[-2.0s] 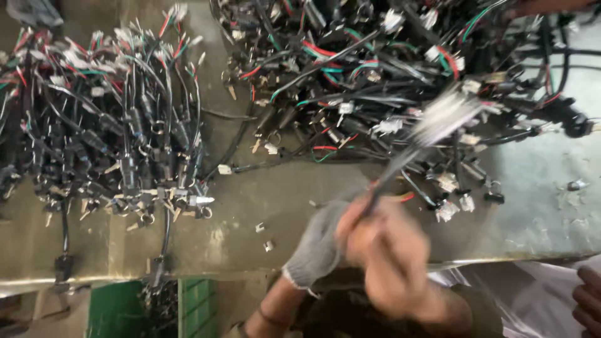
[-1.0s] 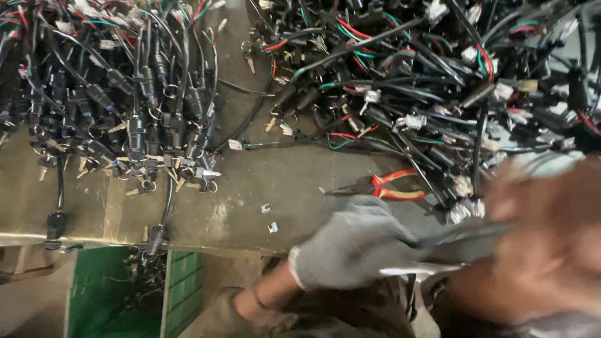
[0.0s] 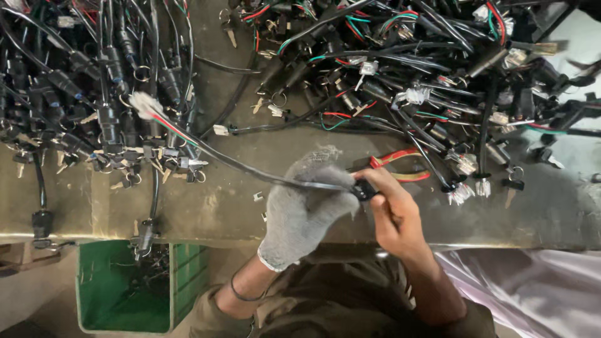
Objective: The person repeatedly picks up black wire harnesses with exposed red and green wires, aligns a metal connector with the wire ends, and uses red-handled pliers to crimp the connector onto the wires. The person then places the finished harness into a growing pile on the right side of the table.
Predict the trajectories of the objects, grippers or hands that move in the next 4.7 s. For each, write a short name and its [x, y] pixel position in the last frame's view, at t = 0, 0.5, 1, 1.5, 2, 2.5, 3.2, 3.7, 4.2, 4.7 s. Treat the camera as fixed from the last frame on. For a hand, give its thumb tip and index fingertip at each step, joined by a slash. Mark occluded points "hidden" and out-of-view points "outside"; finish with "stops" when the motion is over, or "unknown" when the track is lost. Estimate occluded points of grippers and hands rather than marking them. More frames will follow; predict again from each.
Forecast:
red-handled pliers: [383, 167] [383, 167] [383, 167] [383, 167] [393, 169] [357, 199] [357, 204] [363, 205] [359, 204] hidden
black wire harness with key switch: [272, 179] [294, 143] [262, 187] [290, 118] [357, 143] [391, 135] [385, 136] [396, 134] [404, 127] [427, 175]
left hand: [355, 203]/[345, 180] [343, 202]/[341, 169] [343, 222]/[354, 189] [347, 211]/[351, 173] [320, 205]/[326, 188] [318, 207]/[335, 178] [345, 229]/[324, 175] [331, 209]/[330, 173] [323, 207]/[330, 163] [356, 245]/[365, 183]
right hand: [376, 198]/[365, 178] [356, 202]/[348, 180] [346, 209]/[339, 195] [359, 185]/[359, 170] [378, 184]/[386, 166] [343, 197]/[351, 180] [348, 213]/[353, 186] [353, 211]/[364, 193] [348, 212]/[356, 192] [357, 202]/[358, 183]

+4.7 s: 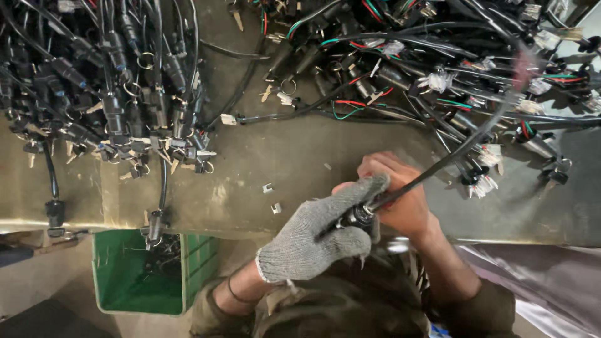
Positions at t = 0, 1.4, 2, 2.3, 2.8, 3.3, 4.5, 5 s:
black wire harness with key switch: hidden [424, 138] [357, 175] [317, 224] [393, 186] [351, 185] [290, 164] [291, 171]
left hand: [363, 235]/[372, 176] [363, 192]/[368, 179] [343, 199]/[354, 180] [335, 197]/[342, 179] [387, 227]/[398, 208] [373, 184]/[372, 167] [382, 191]/[382, 169] [378, 203]/[389, 170]
right hand: [365, 194]/[366, 176] [492, 108]/[476, 91] [373, 252]/[360, 249] [338, 243]/[343, 237] [435, 214]/[415, 174] outside/[584, 95] [389, 189]/[378, 167] [373, 191]/[362, 176]

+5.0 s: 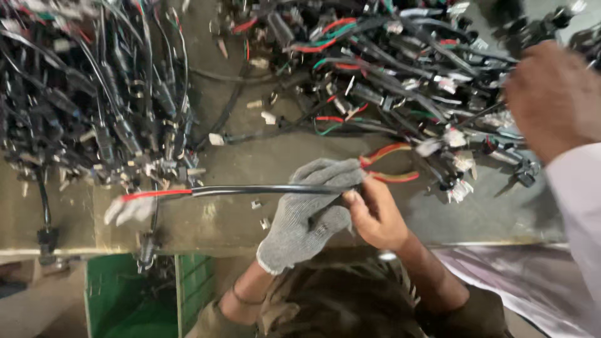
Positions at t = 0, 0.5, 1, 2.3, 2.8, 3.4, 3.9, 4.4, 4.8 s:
red-handled pliers: [377, 166] [377, 166] [358, 171] [351, 200] [353, 197] [349, 200] [349, 197] [357, 169] [357, 169]
black wire harness with key switch: [268, 190] [287, 150] [303, 93] [397, 128] [399, 129] [405, 131] [387, 134] hidden hidden
black wire harness with key switch: hidden hidden hidden hidden hidden hidden hidden [365, 63] [367, 114]
left hand: [349, 216]/[356, 184] [352, 218]/[356, 211] [307, 188]/[314, 160] [340, 222]/[318, 169] [323, 203]/[316, 164] [334, 217]/[315, 164] [330, 213]/[313, 167] [269, 157]/[236, 109] [354, 186]/[340, 164]
right hand: [351, 205]/[340, 191] [351, 216]/[337, 194] [355, 194]/[373, 157] [345, 208]/[344, 190] [346, 208]/[353, 189] [347, 204]/[349, 188] [345, 198]/[351, 184] [382, 60]/[385, 54] [429, 96]/[430, 92]

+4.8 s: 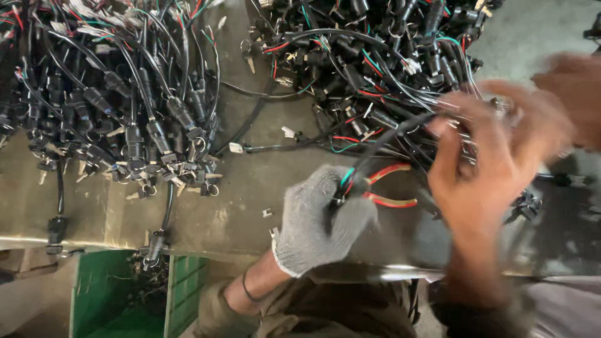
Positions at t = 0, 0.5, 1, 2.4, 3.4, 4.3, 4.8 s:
red-handled pliers: [379, 187] [379, 187] [379, 187] [379, 187] [379, 187] [361, 191] [377, 217]
black wire harness with key switch: [385, 139] [442, 169] [280, 192] [281, 206] [272, 225] [285, 126] [383, 150]
left hand: [366, 205]/[355, 184] [357, 251]/[359, 218] [345, 241]/[357, 232] [330, 215]/[313, 180] [345, 233]/[354, 203] [304, 198]/[313, 175] [339, 228]/[352, 205]
right hand: [445, 129]/[446, 126] [456, 184]/[426, 187] [378, 215]/[381, 194] [353, 217]/[348, 194] [345, 226]/[335, 214] [346, 223]/[367, 181] [366, 224]/[367, 197]

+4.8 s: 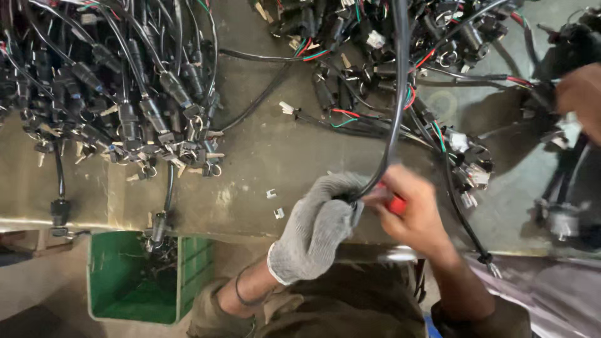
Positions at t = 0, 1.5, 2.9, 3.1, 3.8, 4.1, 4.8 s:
red-handled pliers: [387, 198] [373, 203] [364, 182] stops
black wire harness with key switch: [394, 127] [438, 142] hidden hidden hidden hidden hidden
black wire harness with key switch: hidden hidden [462, 100] [457, 151] [336, 217] [299, 224] [378, 283]
left hand: [346, 210]/[359, 186] [341, 215]/[341, 165] [362, 178]/[348, 120] [390, 215]/[383, 165] [339, 211]/[347, 195] [304, 216]/[326, 218] [388, 282]/[389, 249]
right hand: [374, 205]/[375, 177] [365, 214]/[368, 189] [472, 86]/[454, 97] [462, 157]/[439, 165] [369, 215]/[373, 206] [321, 252]/[341, 254] [405, 293]/[343, 273]

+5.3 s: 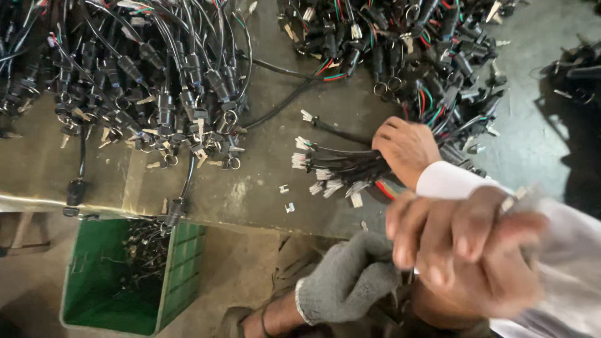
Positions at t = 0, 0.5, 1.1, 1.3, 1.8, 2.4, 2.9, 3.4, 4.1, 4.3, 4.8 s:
red-handled pliers: [383, 190] [383, 190] [383, 190] [383, 190] [383, 190] [383, 190] [383, 190] [395, 160] [380, 197] [382, 183] [368, 200]
black wire harness with key switch: [408, 268] [312, 164] [292, 177] [287, 190] [294, 167] [291, 228] [324, 139] [341, 134] [382, 135] [369, 153] [373, 163]
left hand: [391, 274]/[391, 257] [325, 193]/[334, 178] [358, 187]/[337, 144] [366, 195]/[355, 165] [350, 193]/[349, 177] [354, 230]/[369, 206] [353, 189]/[357, 166] [347, 186]/[355, 171] [369, 220]/[356, 160] [361, 229]/[353, 168] [355, 232]/[346, 169]
right hand: [549, 203]/[480, 232] [328, 216]/[351, 172] [364, 191]/[367, 168] [369, 193]/[365, 173] [365, 196]/[351, 185] [352, 229]/[327, 211] [372, 191]/[381, 174] [371, 195]/[396, 166] [364, 218]/[361, 195] [354, 200]/[367, 184] [361, 221]/[355, 194]

